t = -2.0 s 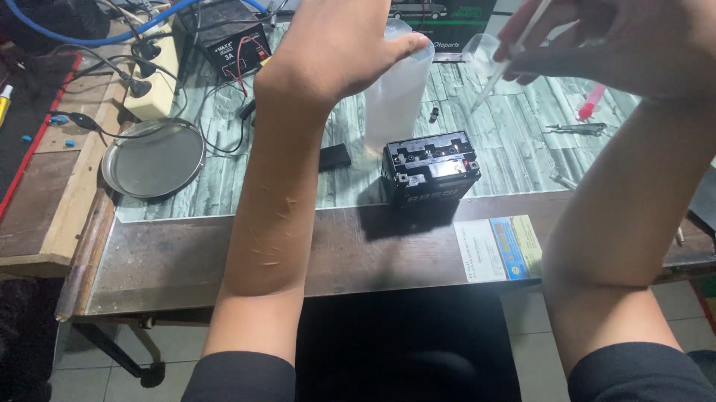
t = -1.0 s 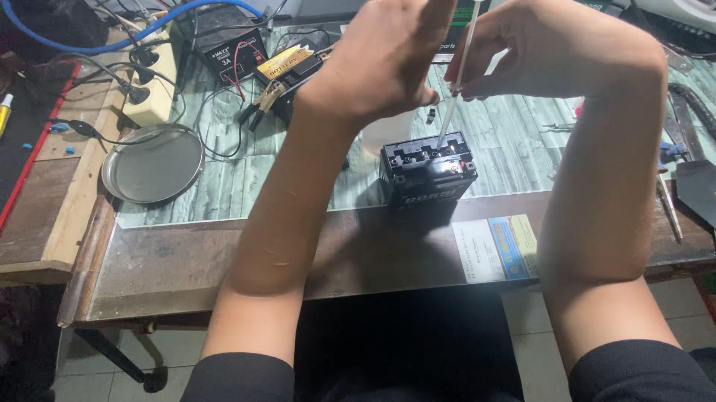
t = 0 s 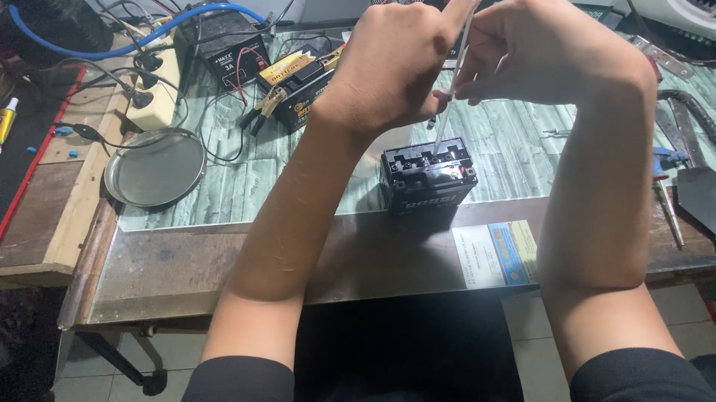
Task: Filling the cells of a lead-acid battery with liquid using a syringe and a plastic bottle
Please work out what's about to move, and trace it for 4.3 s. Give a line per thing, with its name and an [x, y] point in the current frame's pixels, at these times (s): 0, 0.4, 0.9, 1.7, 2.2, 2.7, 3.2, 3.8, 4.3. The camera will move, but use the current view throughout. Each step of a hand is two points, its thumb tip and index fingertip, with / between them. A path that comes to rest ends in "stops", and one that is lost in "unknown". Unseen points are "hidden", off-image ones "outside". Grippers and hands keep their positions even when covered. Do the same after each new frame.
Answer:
thin clear plastic syringe: [454, 76] [444, 80] [439, 86] [448, 76] [430, 44] [420, 27] [410, 38] [402, 57] [412, 48]
left hand: [445, 94]/[466, 1] [448, 88]/[446, 8] [432, 81]/[421, 53] [429, 44]/[419, 63] [427, 7]/[406, 16] [449, 27]/[410, 16] [426, 40]/[416, 31] [413, 52]/[430, 42] [420, 58]/[426, 44]
right hand: [465, 97]/[472, 87] [458, 87]/[501, 75] [461, 83]/[490, 69] [476, 74]/[491, 55] unknown

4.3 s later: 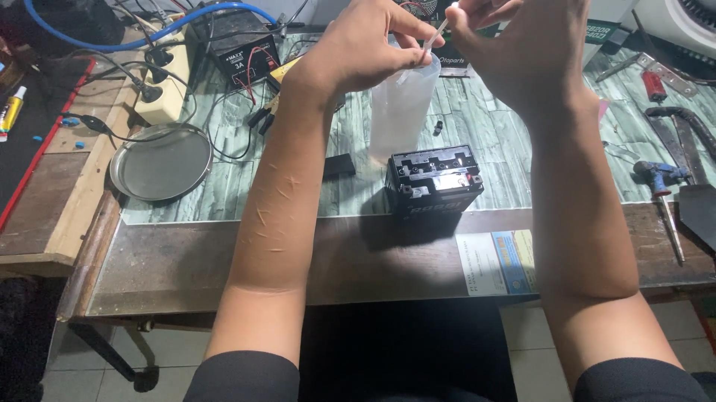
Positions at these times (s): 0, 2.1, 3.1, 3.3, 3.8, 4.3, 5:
thin clear plastic syringe: [427, 51] hidden [484, 75] [482, 74] [479, 74] [479, 85] [478, 85]
left hand: [435, 61]/[441, 48] [517, 38]/[492, 25] unknown
right hand: [455, 4]/[466, 10] [489, 58]/[502, 30] [470, 110]/[484, 114] [468, 110]/[476, 112] [465, 113]/[485, 116] [487, 102]/[498, 93] [484, 99]/[485, 59]

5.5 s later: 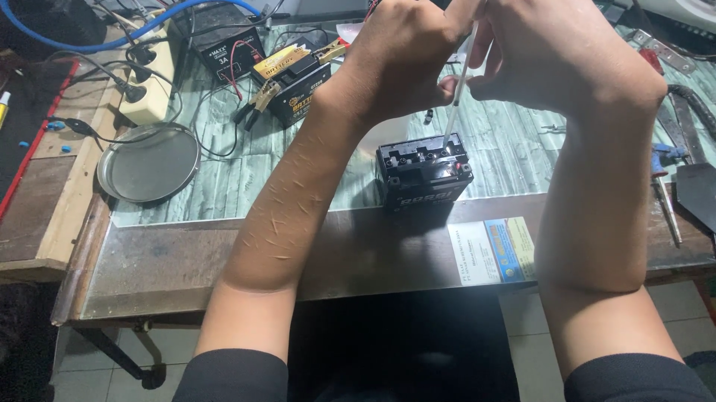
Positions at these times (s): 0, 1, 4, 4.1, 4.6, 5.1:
thin clear plastic syringe: [461, 80] [459, 76] [405, 20] [405, 15] [408, 15] [432, 35]
left hand: [442, 75]/[462, 13] [449, 37]/[477, 11] [403, 36]/[407, 4] [405, 28]/[396, 13] [418, 8]/[393, 13] [464, 48]/[439, 11]
right hand: [475, 87]/[487, 75] [499, 57]/[498, 65] outside outside outside [460, 8]/[468, 15]

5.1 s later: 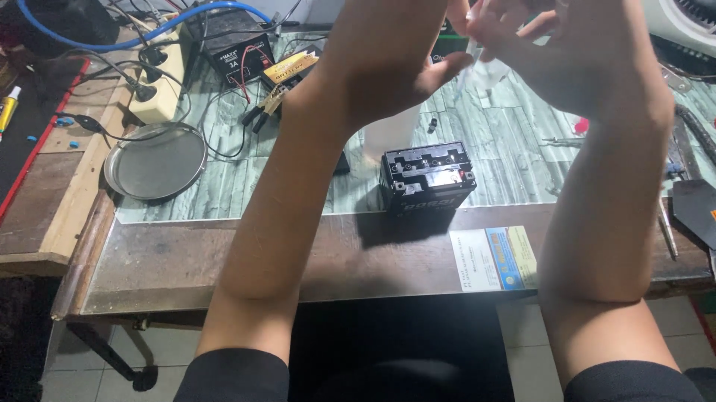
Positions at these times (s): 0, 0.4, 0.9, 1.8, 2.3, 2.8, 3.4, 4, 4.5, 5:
thin clear plastic syringe: [444, 43] [461, 58] [448, 66] [451, 66] [451, 69] [454, 77] [453, 88] [450, 103] [445, 64] [438, 15]
left hand: [475, 56]/[453, 20] [454, 76]/[434, 51] [437, 76]/[424, 51] [446, 73]/[426, 56] [443, 77]/[431, 40] [437, 90]/[468, 2] [444, 93]/[461, 33] [439, 71]/[453, 73] [464, 14]/[471, 18] [449, 32]/[410, 17]
right hand: [472, 18]/[480, 25] [452, 82]/[468, 81] [442, 82]/[457, 82] [445, 78]/[463, 74] [444, 84]/[469, 80] [467, 95]/[472, 87] [465, 103]/[493, 79] [479, 96]/[492, 79] [472, 37]/[473, 35] outside

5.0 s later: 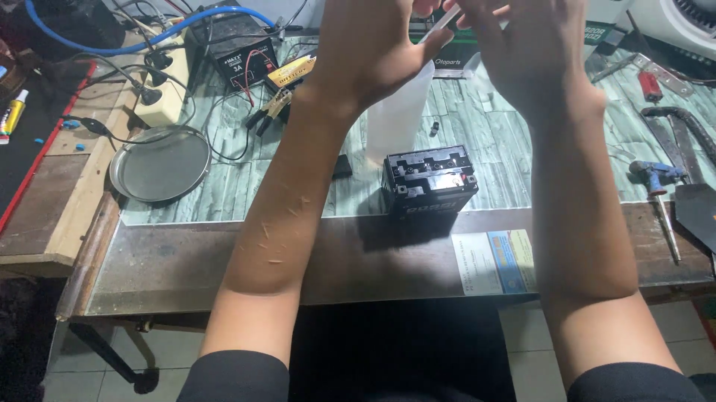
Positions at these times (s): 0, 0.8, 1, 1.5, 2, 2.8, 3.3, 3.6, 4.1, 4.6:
thin clear plastic syringe: [441, 25] [431, 42] [429, 41] [430, 44] [427, 29] [446, 12] [508, 67] [565, 94] [550, 98] [521, 103]
left hand: [451, 40]/[413, 25] [436, 52]/[418, 47] [428, 60]/[420, 50] [428, 64]/[419, 55] [428, 51]/[424, 28] [449, 39]/[422, 13] outside/[345, 7] outside/[341, 10] [342, 71]/[328, 81] [338, 9]/[326, 22]
right hand: outside [430, 1]/[449, 2] outside outside outside [430, 24]/[440, 36] outside [672, 48]/[584, 126] [635, 53]/[563, 125] [579, 55]/[517, 118]

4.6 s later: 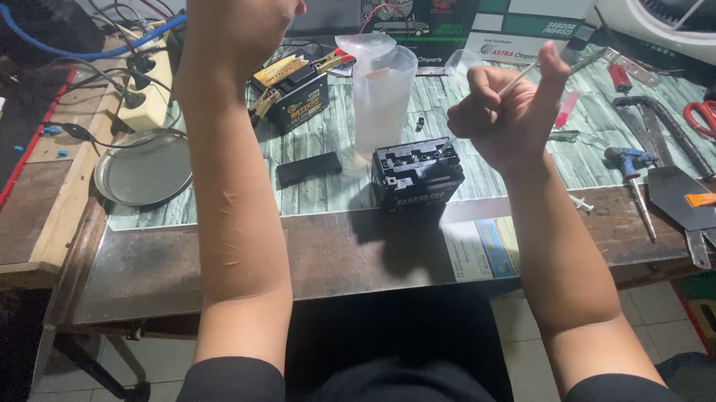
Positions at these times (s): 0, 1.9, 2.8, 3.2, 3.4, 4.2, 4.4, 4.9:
thin clear plastic syringe: [499, 94] hidden [391, 65] [393, 64] [394, 63] [396, 60] [396, 57] [397, 46]
left hand: [321, 10]/[309, 23] [427, 16]/outside [428, 31]/[401, 23] [416, 42]/[395, 32] [413, 46]/[394, 33] [413, 36]/[397, 36] [410, 33]/[392, 31] [414, 32]/[394, 30]
right hand: [549, 46]/[496, 108] outside [403, 13]/[432, 33] [399, 19]/[432, 43] [410, 23]/[432, 42] [394, 1]/[427, 27] outside/[425, 21] outside/[428, 9]

